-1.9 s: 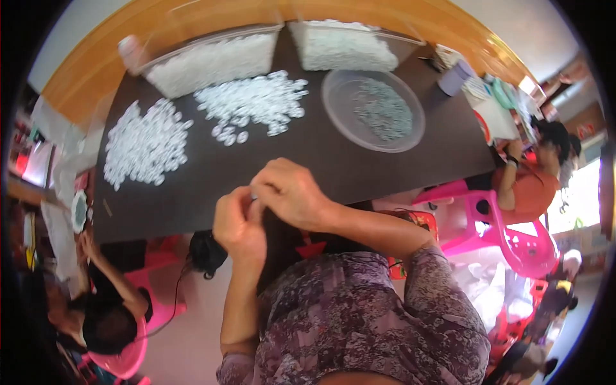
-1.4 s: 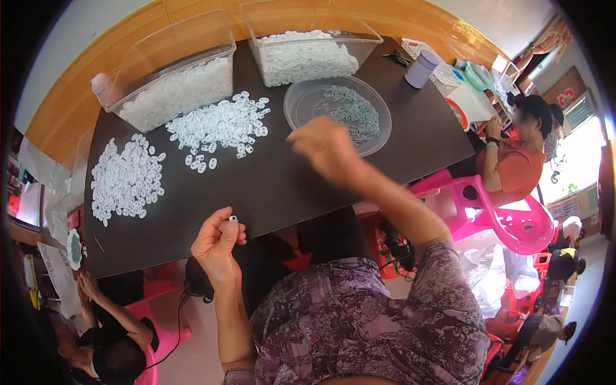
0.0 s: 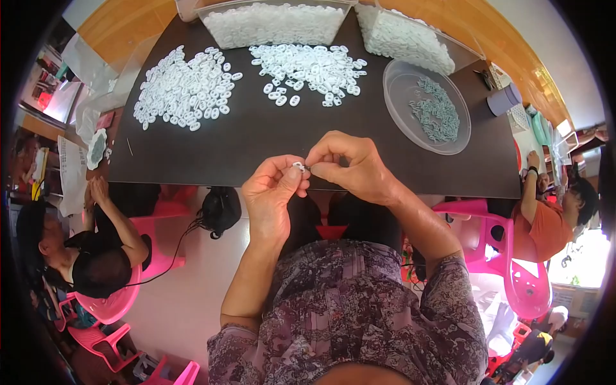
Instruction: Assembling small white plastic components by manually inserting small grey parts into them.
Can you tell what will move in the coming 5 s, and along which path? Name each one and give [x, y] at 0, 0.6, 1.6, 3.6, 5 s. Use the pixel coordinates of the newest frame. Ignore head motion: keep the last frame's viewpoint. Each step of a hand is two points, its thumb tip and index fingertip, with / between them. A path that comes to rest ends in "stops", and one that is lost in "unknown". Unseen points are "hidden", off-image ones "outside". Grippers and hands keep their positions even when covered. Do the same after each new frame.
white oval plastic piece: [297, 167] [295, 172] [277, 154] [278, 166] [277, 164]
white oval plastic piece: [295, 100] [295, 100] [296, 101] [285, 155] [276, 161]
small grey pin: [306, 167] [301, 171] [283, 152] [283, 163] hidden
left hand: [297, 166]/[300, 161] [296, 171]/[298, 169] [273, 153]/[277, 149] [281, 167]/[281, 158] [272, 167]/[270, 153]
right hand: [317, 168]/[315, 162] [307, 171]/[307, 165] [304, 96]/[297, 93] [294, 157]/[289, 150] [289, 168]/[278, 153]

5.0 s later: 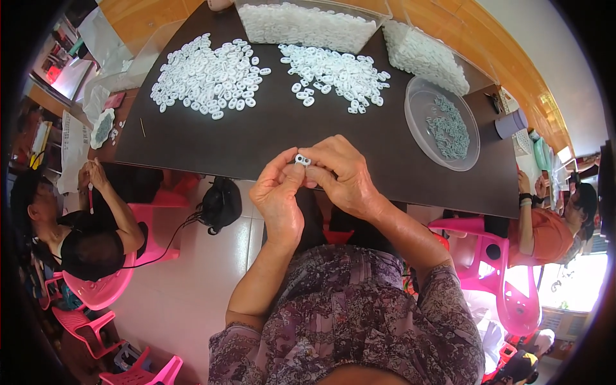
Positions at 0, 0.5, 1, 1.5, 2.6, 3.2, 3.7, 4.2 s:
white oval plastic piece: [301, 163] [304, 164] [309, 169] [304, 176] [297, 182] [296, 183] [299, 186] [300, 193]
white oval plastic piece: [302, 159] [303, 159] [308, 163] [304, 172] [298, 177] [297, 180] [299, 183] [300, 191]
left hand: [296, 164]/[295, 150] [295, 164]/[295, 152] [298, 166]/[301, 156] [293, 175]/[296, 164] [286, 182]/[292, 169] [284, 182]/[292, 173] [286, 189]/[293, 174] [291, 194]/[295, 182]
right hand: [313, 167]/[305, 151] [309, 171]/[306, 150] [313, 173]/[313, 158] [306, 183]/[309, 165] [298, 185]/[304, 172] [295, 193]/[300, 179] [297, 190]/[304, 175] [297, 194]/[304, 184]

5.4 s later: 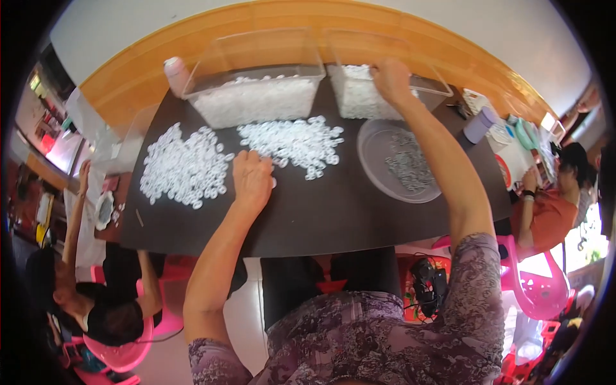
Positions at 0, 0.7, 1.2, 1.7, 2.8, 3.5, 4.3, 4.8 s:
white oval plastic piece: hidden [275, 179] [299, 223] [311, 236] [338, 202] [300, 221] [291, 233] [285, 234]
small grey pin: hidden hidden hidden hidden [343, 203] [305, 223] [296, 229] [290, 233]
left hand: [268, 174]/[268, 167] [273, 184]/[267, 185] [301, 227]/[295, 224] [309, 237]/[306, 232] [340, 202]/[340, 202] [296, 222]/[300, 221] [292, 235]/[293, 230] [286, 235]/[287, 229]
right hand: [372, 70]/[373, 68] [386, 144]/[385, 139] [388, 155]/[385, 151] [377, 153]/[379, 153] [348, 210]/[352, 208] [312, 222]/[312, 222] [301, 231]/[303, 232] [297, 229]/[298, 233]

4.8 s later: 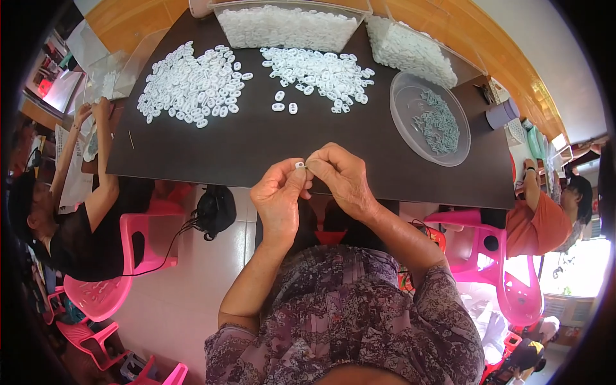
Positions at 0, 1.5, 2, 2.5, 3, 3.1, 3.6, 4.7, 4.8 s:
white oval plastic piece: [299, 166] [282, 152] [293, 163] [292, 166] [290, 166] [290, 166] [290, 165] [296, 160] [297, 161]
small grey pin: [305, 166] [289, 149] [299, 159] [297, 162] [295, 164] [295, 164] hidden hidden hidden
white oval plastic piece: [293, 108] [296, 122] [308, 152] [303, 157] [299, 157] stops
left hand: [301, 167]/[303, 161] [282, 154]/[281, 142] [296, 165]/[295, 154] [295, 170]/[294, 158] unknown
right hand: [315, 162]/[314, 167] [299, 123]/[304, 118] [311, 148]/[308, 144] [306, 151]/[303, 147] [303, 151]/[300, 147] [303, 152]/[300, 148] [303, 157]/[296, 153] [305, 168]/[297, 149] [305, 167]/[299, 149]

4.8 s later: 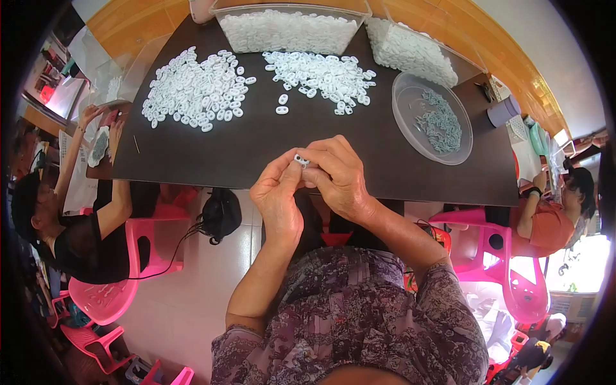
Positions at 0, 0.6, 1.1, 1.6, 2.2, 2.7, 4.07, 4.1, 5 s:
white oval plastic piece: [302, 163] [304, 170] [307, 173] [308, 173] [308, 177] [345, 120] hidden hidden hidden
white oval plastic piece: [301, 159] [303, 164] [307, 168] [308, 169] [308, 175] [345, 120] hidden hidden hidden
left hand: [293, 162]/[295, 150] [296, 167]/[297, 154] [300, 172]/[299, 159] [297, 173]/[300, 162] [297, 178]/[302, 170] [278, 140]/[278, 129] [296, 68]/[288, 68] [297, 70]/[288, 69] [294, 107]/[298, 90]
right hand: [310, 169]/[304, 151] [309, 176]/[308, 160] [311, 179]/[311, 161] [308, 181]/[313, 163] [308, 182]/[314, 169] [353, 121]/[353, 113] [400, 23]/[399, 21] [399, 23]/[398, 21] [387, 69]/[386, 63]

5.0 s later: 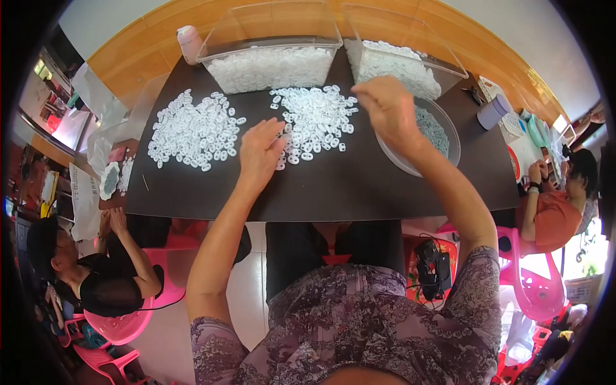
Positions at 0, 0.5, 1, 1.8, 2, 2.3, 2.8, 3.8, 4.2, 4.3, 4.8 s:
white oval plastic piece: [342, 147] [341, 151] [320, 188] [327, 195] [329, 198] [331, 196] [327, 197] [320, 196] [315, 201] stops
left hand: [283, 142]/[285, 126] [304, 180]/[307, 165] [322, 192]/[321, 178] [326, 194]/[323, 193] [326, 196]/[322, 196] [327, 196]/[324, 196] [325, 197]/[322, 197] [320, 198]/[321, 195] [314, 202]/[317, 199] [314, 203]/[317, 201] [314, 206]/[312, 206]
right hand: [362, 97]/[360, 91] [343, 151]/[348, 150] [330, 183]/[332, 185] [397, 127]/[399, 126] [392, 124]/[397, 126] [395, 122]/[399, 124] [390, 120]/[393, 119] [338, 196]/[336, 191] [326, 201]/[326, 194] [327, 203]/[327, 196] [322, 207]/[322, 200]

